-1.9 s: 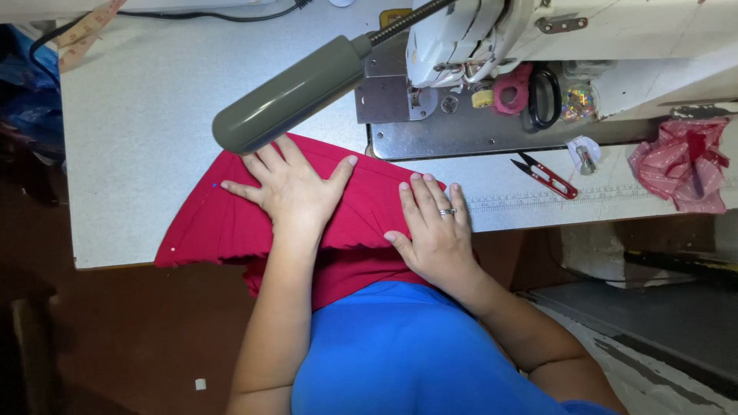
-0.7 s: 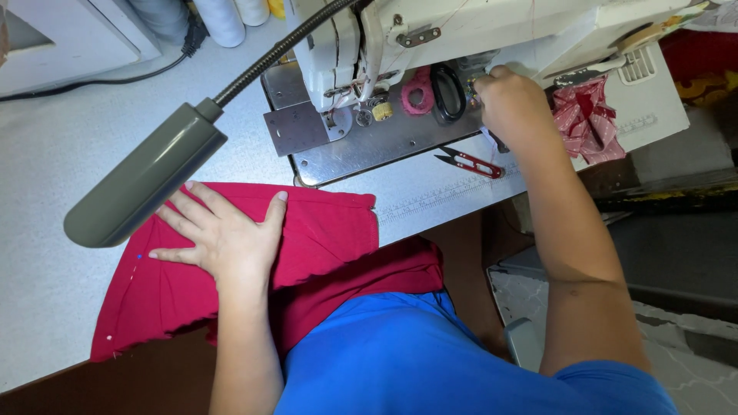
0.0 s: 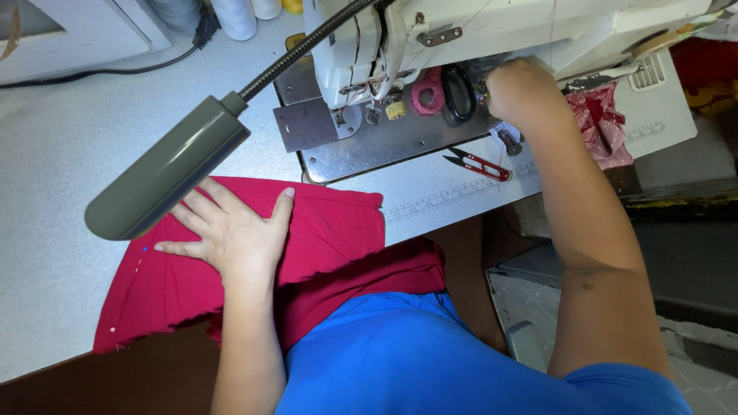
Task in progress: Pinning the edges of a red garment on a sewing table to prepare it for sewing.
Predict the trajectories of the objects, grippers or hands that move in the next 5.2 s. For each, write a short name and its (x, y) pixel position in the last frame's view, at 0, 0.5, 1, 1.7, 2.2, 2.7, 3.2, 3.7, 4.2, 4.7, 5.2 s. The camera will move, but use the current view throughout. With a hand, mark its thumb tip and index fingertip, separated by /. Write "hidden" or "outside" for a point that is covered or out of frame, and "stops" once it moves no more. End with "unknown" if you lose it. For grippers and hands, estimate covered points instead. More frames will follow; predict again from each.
blue-headed pin: hidden hidden hidden hidden (505, 79) (433, 156) (323, 196) (307, 197) stops
left hand: (288, 192)/(194, 178) (287, 191)/(195, 178) (285, 190)/(199, 180) (286, 191)/(196, 180) (286, 191)/(198, 180) (290, 199)/(202, 186) (283, 196)/(205, 186) (272, 192)/(197, 182) (275, 193)/(190, 181) (274, 198)/(196, 182) (280, 199)/(208, 179)
right hand: (505, 101)/(512, 110) (517, 93)/(500, 89) (491, 90)/(492, 88) (512, 92)/(510, 72) (508, 83)/(505, 84) (449, 140)/(450, 139) (327, 195)/(324, 193) (310, 197)/(308, 197) stops

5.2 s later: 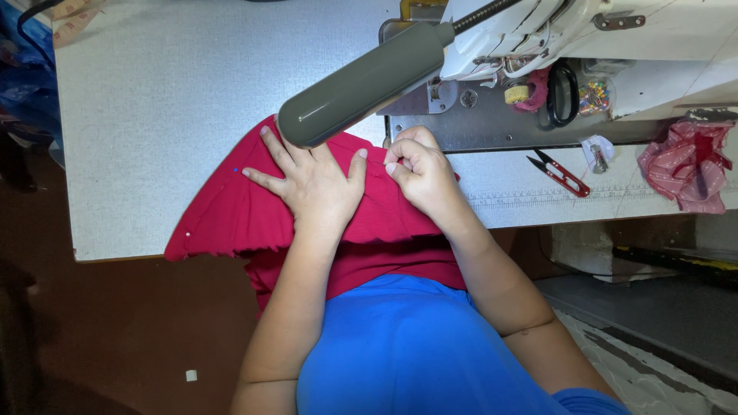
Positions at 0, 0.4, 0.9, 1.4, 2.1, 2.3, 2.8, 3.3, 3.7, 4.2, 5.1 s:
scissors with black and pink handles: (549, 92) (549, 92) (549, 92) (549, 92) (549, 92) (549, 92) (549, 92) (549, 92) (555, 77) (499, 89) (499, 89)
blue-headed pin: (386, 164) (385, 162) (381, 158) (376, 160) (375, 156) (372, 152) stops
left hand: (360, 157)/(301, 120) (357, 156)/(302, 121) (354, 157)/(303, 123) (354, 157)/(303, 122) (356, 156)/(303, 123) (357, 157)/(305, 123) (352, 159)/(300, 125) (347, 160)/(306, 122) stops
right hand: (389, 167)/(387, 164) (389, 162)/(387, 161) (385, 159)/(383, 159) (383, 161)/(381, 163) (380, 155)/(376, 157) (377, 152)/(373, 155) (421, 161)/(415, 155) (584, 129)/(590, 116) (572, 105)/(579, 96) (541, 135)/(548, 119) (605, 96)/(607, 103)

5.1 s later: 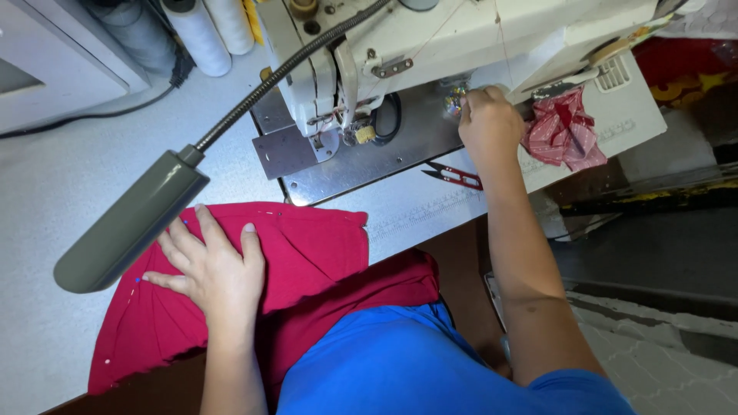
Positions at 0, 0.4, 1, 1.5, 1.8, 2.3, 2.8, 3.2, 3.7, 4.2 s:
red garment: (280, 271) (278, 272) (245, 305) (251, 306) (259, 299) (181, 327) (211, 287) (207, 296) (201, 301) (191, 297)
left hand: (248, 234)/(202, 211) (249, 234)/(200, 212) (199, 266)/(153, 245) (178, 361)/(142, 353) (196, 355)/(188, 348) outside outside outside outside outside
right hand: (465, 104)/(470, 109) (467, 99)/(474, 99) (235, 290)/(215, 234) (241, 285)/(212, 231) (244, 286)/(214, 232) (293, 240)/(292, 185) (335, 224)/(340, 175) (336, 227)/(333, 180) (227, 271)/(197, 225) (222, 258)/(191, 210)

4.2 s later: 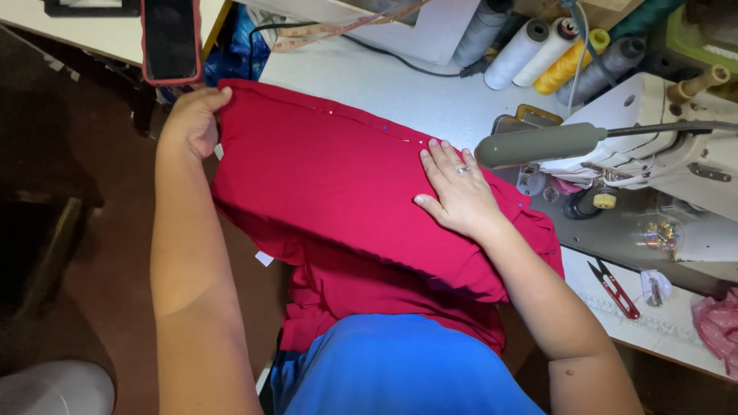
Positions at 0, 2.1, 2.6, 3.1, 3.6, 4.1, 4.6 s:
red garment: (369, 207) hidden (371, 228) (391, 238) (390, 233) (388, 229) (402, 240)
right hand: (415, 199)/(421, 153) (583, 341)/(595, 336) (588, 331)/(588, 328) (628, 282)/(631, 282) (642, 260)/(642, 258) (616, 254)/(614, 255) (583, 259)/(583, 240)

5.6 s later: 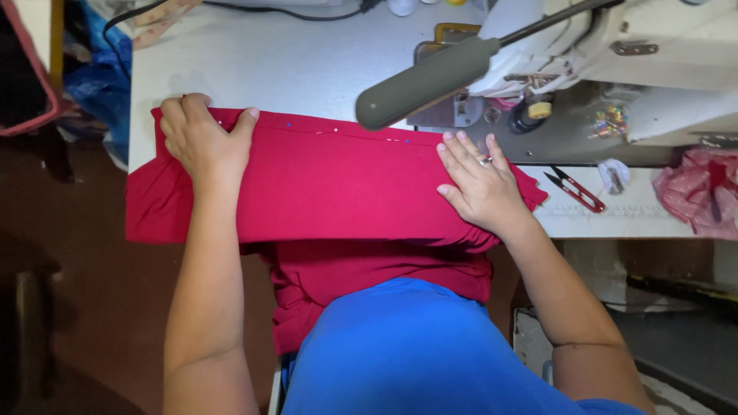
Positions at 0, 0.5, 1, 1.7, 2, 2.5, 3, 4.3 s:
red garment: (340, 202) (355, 198) (344, 199) (339, 199) (337, 196) (334, 191) stops
white-headed pin: (336, 130) (336, 130) (336, 130) (336, 130) (336, 130) (336, 130) (364, 105) (377, 110)
left hand: (252, 115)/(207, 104) (268, 91)/(232, 80) (270, 101)/(229, 76) (307, 97)/(305, 83) (341, 117)/(342, 105) (345, 116)/(352, 94) (346, 113)/(355, 88) (339, 108)/(348, 86)
right hand: (439, 188)/(439, 149) (463, 180)/(466, 147) (417, 159)/(414, 137) (385, 125)/(393, 133) (374, 118)/(375, 117) (369, 123)/(369, 114) (365, 120)/(371, 118) (371, 121)/(380, 122)

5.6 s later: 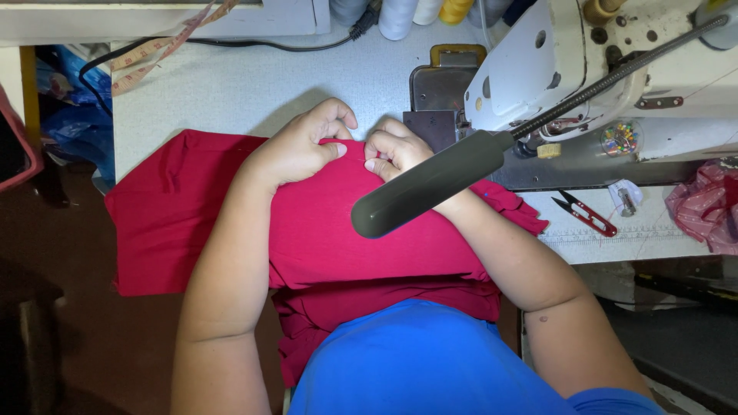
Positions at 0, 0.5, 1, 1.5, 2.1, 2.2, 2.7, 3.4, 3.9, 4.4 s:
red garment: (329, 231) (330, 233) (330, 232) (328, 232) (337, 236) (339, 236) (341, 243) (347, 232) (344, 251) (316, 230)
white-headed pin: (368, 160) (355, 144) (355, 144) (355, 144) (355, 144) (355, 144) (355, 144) hidden hidden hidden
left hand: (339, 151)/(353, 132) (283, 156)/(279, 132) (255, 135)/(254, 114) (358, 139)/(364, 130) (366, 165)/(373, 143) (377, 179)/(382, 144) (379, 189)/(391, 144) (361, 201)/(362, 125) (423, 232)/(428, 168) (434, 235)/(448, 165)
right hand: (363, 160)/(368, 157) (397, 125)/(389, 120) (411, 112)/(395, 118) (404, 143)/(402, 130) (419, 156)/(416, 144) (417, 159)/(414, 148) (416, 158)/(412, 148) (399, 184)/(399, 167) (416, 180)/(406, 165) outside

